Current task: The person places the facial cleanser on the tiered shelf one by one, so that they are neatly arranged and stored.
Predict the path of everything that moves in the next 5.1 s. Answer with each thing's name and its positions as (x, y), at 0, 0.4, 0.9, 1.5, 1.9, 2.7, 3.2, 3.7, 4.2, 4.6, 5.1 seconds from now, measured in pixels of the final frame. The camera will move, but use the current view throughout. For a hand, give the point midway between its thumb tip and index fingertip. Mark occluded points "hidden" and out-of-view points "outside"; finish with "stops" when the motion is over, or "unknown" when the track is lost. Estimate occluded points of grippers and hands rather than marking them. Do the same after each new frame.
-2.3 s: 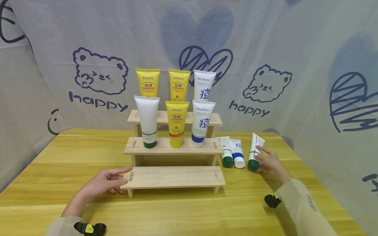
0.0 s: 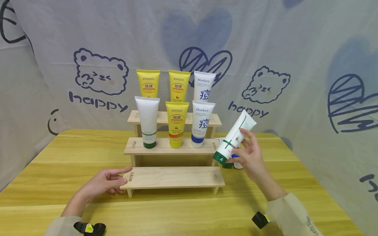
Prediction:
white tube with green cap: (234, 137) (223, 139) (201, 143) (176, 145) (161, 149) (147, 154) (143, 155) stops
right hand: (232, 139) (220, 141) (199, 144) (172, 149) (158, 153) (146, 159) (144, 160) (154, 163) (170, 164) (183, 164) (198, 166)

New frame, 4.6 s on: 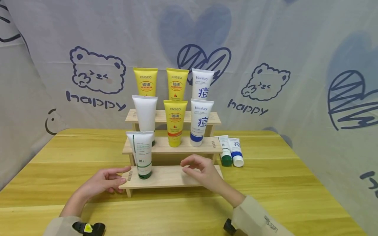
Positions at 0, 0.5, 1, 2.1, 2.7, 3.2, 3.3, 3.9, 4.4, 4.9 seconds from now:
white and blue Hankey tube: (236, 152) (236, 152) (236, 152) (236, 152) (236, 152) (236, 152) (236, 152) (243, 147) (250, 144) (246, 143)
right hand: (182, 164) (197, 165) (217, 158) (234, 144) (231, 149) (231, 150) (232, 150) (240, 146) (240, 142) (238, 142)

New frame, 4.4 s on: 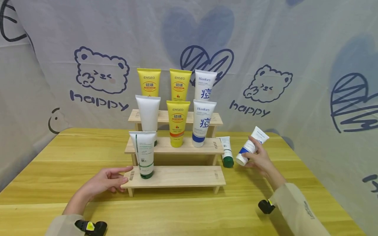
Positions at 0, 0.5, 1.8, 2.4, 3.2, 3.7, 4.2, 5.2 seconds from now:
white and blue Hankey tube: (252, 146) (248, 144) (222, 143) (196, 147) (176, 154) stops
right hand: (242, 144) (240, 144) (216, 145) (190, 151) (173, 160) (177, 163) (192, 164) (226, 147)

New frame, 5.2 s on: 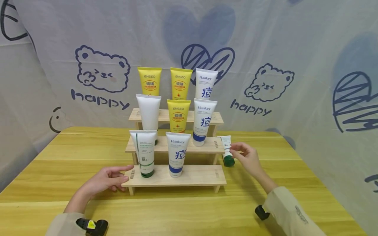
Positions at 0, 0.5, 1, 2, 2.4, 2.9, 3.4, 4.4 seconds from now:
white tube with green cap: (227, 151) (227, 151) (228, 151) (231, 152) (240, 147) (242, 144) (239, 144) (209, 149)
right hand: (227, 147) (230, 144) (224, 147) (227, 149) (234, 146) (235, 143) (234, 143) (202, 154)

